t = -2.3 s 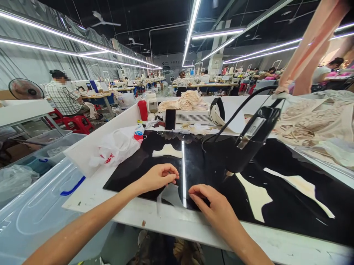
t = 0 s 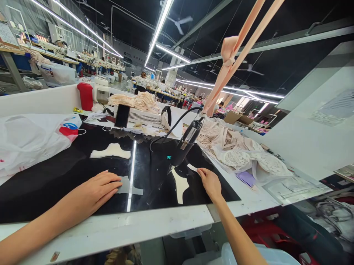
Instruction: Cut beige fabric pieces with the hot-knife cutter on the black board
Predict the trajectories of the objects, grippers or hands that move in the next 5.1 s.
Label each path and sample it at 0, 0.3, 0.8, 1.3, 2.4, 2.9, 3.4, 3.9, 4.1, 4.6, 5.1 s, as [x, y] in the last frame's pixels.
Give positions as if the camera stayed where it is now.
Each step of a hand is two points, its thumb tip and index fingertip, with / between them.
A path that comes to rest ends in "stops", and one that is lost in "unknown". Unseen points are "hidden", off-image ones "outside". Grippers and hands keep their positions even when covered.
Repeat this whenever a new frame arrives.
translucent fabric piece: [195, 169] [195, 168] [196, 170] [202, 172] [192, 180] [141, 205] [132, 198] [125, 206] [120, 211] [125, 218] [116, 211]
left hand: [116, 192]/[124, 188] [116, 192]/[124, 188] [116, 191]/[123, 188] [117, 191]/[122, 188] [119, 191]/[126, 185] [143, 203]/[136, 205] [126, 185]/[114, 198] [124, 187]/[115, 197] [124, 192]/[117, 197] [116, 212]/[113, 211] [108, 191]/[109, 206]
right hand: [195, 172]/[198, 170] [196, 171]/[198, 169] [197, 170]/[199, 169] [205, 165]/[207, 165] [196, 168]/[193, 173] [139, 194]/[140, 200] [145, 202]/[148, 217] [137, 224]/[145, 237] unknown

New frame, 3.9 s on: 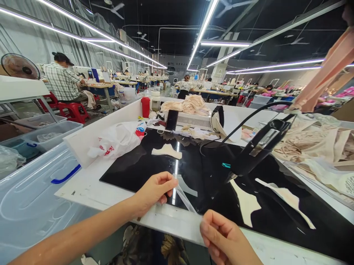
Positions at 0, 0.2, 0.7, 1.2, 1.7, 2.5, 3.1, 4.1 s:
translucent fabric piece: [185, 199] [184, 201] [189, 210] [180, 201] [184, 198] [180, 183] stops
left hand: [184, 182]/[174, 189] [186, 186]/[177, 190] [186, 200]/[179, 199] [174, 182]/[173, 195] [186, 192]/[181, 193] [176, 178]/[176, 176] [175, 182]/[172, 179] [174, 181]/[172, 179]

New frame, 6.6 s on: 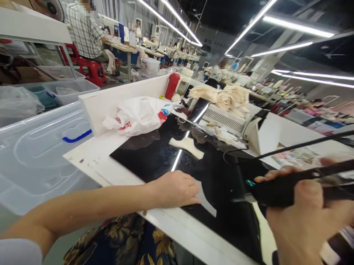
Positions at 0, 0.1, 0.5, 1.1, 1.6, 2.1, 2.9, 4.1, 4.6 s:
translucent fabric piece: [202, 197] [202, 197] [202, 197] [202, 197] [202, 197] [202, 197] [195, 194] [185, 188] [185, 188]
black hot-knife cutter: [301, 188] [300, 182] [286, 164] [276, 163] [271, 160] [264, 157] [314, 186] [332, 205] [337, 209]
left hand: [202, 204]/[189, 194] [202, 204]/[190, 194] [200, 202]/[193, 194] [199, 202]/[192, 193] [197, 202]/[192, 193] [198, 202]/[192, 193] [202, 208]/[198, 197] [200, 206]/[200, 195] [199, 205]/[200, 194]
right hand: [286, 174]/[322, 161] [282, 170]/[304, 157] [254, 158]/[266, 153] [247, 156]/[259, 154] [246, 154]/[254, 151] [241, 151]/[250, 148] [278, 176]/[284, 171] [292, 192]/[299, 186] [300, 198]/[303, 190]

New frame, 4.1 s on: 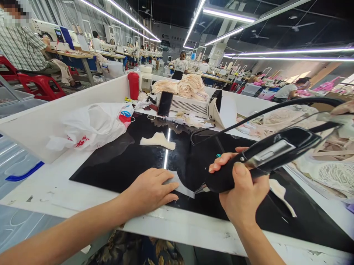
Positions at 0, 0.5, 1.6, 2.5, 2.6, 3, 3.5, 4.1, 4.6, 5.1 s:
black hot-knife cutter: [263, 157] [266, 160] [195, 136] [191, 137] [192, 138] [192, 139] [189, 138] [190, 141] [218, 139] [214, 140]
left hand: [178, 196]/[178, 186] [177, 196]/[178, 184] [150, 184]/[151, 179] [150, 184]/[149, 184] [149, 185]/[149, 184] [146, 190]/[150, 186] [146, 191]/[150, 187] [143, 184]/[148, 181] [152, 192]/[157, 190] [161, 200]/[173, 180]
right hand: [231, 159]/[238, 151] [236, 162]/[240, 153] [168, 139]/[183, 134] [164, 141]/[180, 136] [164, 142]/[181, 136] [166, 143]/[181, 136] [163, 141]/[178, 135] [163, 147]/[178, 139] [191, 140]/[209, 134] [189, 140]/[205, 134]

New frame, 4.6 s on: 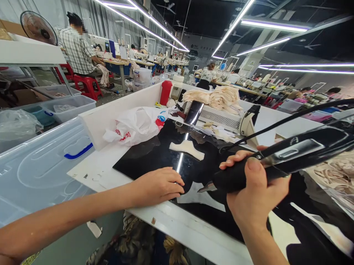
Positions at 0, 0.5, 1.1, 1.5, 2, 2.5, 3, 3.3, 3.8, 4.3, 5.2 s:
translucent fabric piece: [198, 196] [198, 196] [198, 196] [198, 196] [198, 196] [198, 196] [198, 196] [197, 191] [188, 182] [186, 184] [186, 184]
black hot-knife cutter: [279, 160] [272, 159] [262, 159] [265, 160] [262, 159] [263, 165] [257, 167] [290, 162] [286, 157] [268, 155] [265, 159]
left hand: [181, 196]/[184, 196] [188, 207]/[202, 190] [187, 212]/[202, 189] [186, 210]/[202, 188] [186, 212]/[201, 188] [185, 211]/[201, 189] [185, 211]/[204, 188] [185, 201]/[185, 197] [188, 174]/[192, 168] [189, 207]/[198, 183] [189, 208]/[199, 185]
right hand: [245, 154]/[262, 152] [239, 153]/[255, 150] [231, 155]/[247, 151] [235, 155]/[250, 152] [232, 155]/[249, 152] [230, 161]/[244, 156] [223, 165]/[236, 157] [250, 158]/[272, 147] [249, 153]/[269, 151] [237, 151]/[253, 149] [232, 155]/[248, 152]

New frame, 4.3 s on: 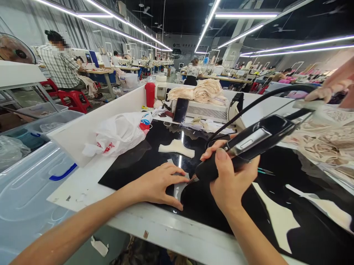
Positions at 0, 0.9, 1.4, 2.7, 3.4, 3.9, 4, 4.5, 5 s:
translucent fabric piece: [179, 187] [179, 187] [181, 188] [189, 183] [194, 192] [206, 199] [206, 199] [206, 199] [204, 197]
black hot-knife cutter: [246, 146] [244, 151] [249, 157] [276, 163] [296, 163] [296, 166] [298, 165] [298, 164] [291, 162]
left hand: [184, 211]/[191, 184] [184, 212]/[192, 185] [183, 213]/[191, 185] [179, 185]/[181, 188] [188, 197]/[193, 198] [203, 214]/[204, 203] [204, 214]/[204, 202] [204, 214]/[206, 201] [200, 203]/[205, 197]
right hand: [216, 146]/[233, 141] [211, 152]/[228, 145] [214, 160]/[230, 150] [240, 162]/[261, 154] [255, 160]/[277, 152] [253, 161]/[276, 155] [254, 162]/[277, 155] [255, 160]/[278, 152] [253, 158]/[274, 153]

